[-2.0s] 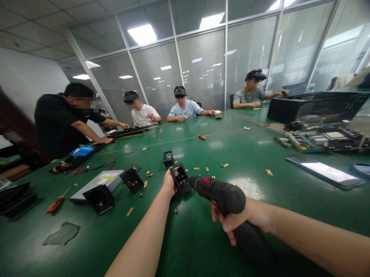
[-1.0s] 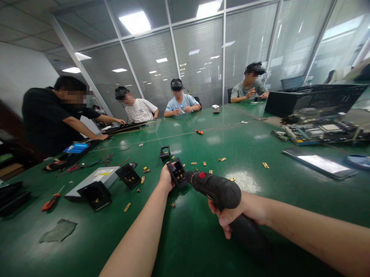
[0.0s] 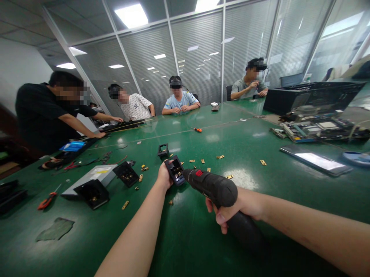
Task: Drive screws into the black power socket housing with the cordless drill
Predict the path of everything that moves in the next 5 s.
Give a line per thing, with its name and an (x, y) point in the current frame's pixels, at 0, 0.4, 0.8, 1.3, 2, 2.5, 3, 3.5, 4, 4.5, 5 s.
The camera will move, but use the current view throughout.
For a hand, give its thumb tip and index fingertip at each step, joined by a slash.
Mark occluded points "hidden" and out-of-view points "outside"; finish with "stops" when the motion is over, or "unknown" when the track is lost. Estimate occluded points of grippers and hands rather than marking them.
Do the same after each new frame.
right hand: (220, 225)/(212, 211) (221, 225)/(211, 211) (220, 225)/(209, 212) (218, 228)/(209, 212) (218, 227)/(211, 212) (219, 227)/(209, 210) (219, 227)/(206, 211) (219, 223)/(206, 210) (220, 225)/(204, 211) (222, 224)/(211, 213) (222, 224)/(213, 214)

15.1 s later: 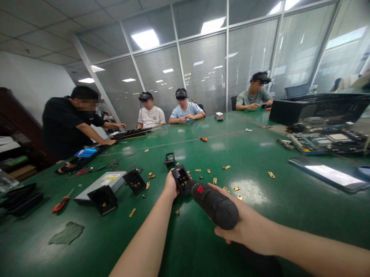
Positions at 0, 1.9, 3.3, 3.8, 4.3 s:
black cordless drill: (222, 212) (228, 206) (224, 213) (225, 200) (236, 196)
right hand: (218, 235)/(209, 187) (220, 236)/(217, 210) (219, 243)/(205, 199) (209, 216)/(206, 200) (222, 215)/(211, 190)

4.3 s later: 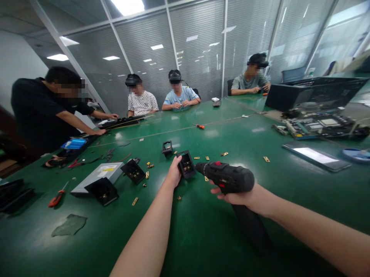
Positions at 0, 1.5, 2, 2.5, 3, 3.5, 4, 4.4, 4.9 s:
black cordless drill: (237, 182) (217, 191) (207, 183) (216, 188) (224, 190) stops
right hand: (224, 199)/(212, 176) (213, 214)/(203, 161) (210, 204)/(203, 155) (218, 214)/(205, 160) (217, 210)/(205, 164) (218, 210)/(205, 164) (219, 212)/(205, 164) stops

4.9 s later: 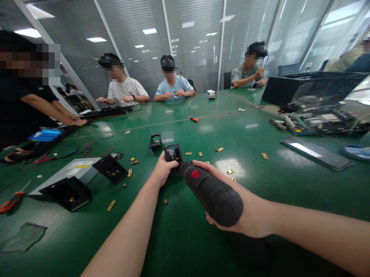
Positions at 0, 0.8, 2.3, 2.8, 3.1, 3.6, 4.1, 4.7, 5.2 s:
left hand: (180, 163)/(176, 153) (179, 163)/(176, 153) (169, 148)/(175, 151) stops

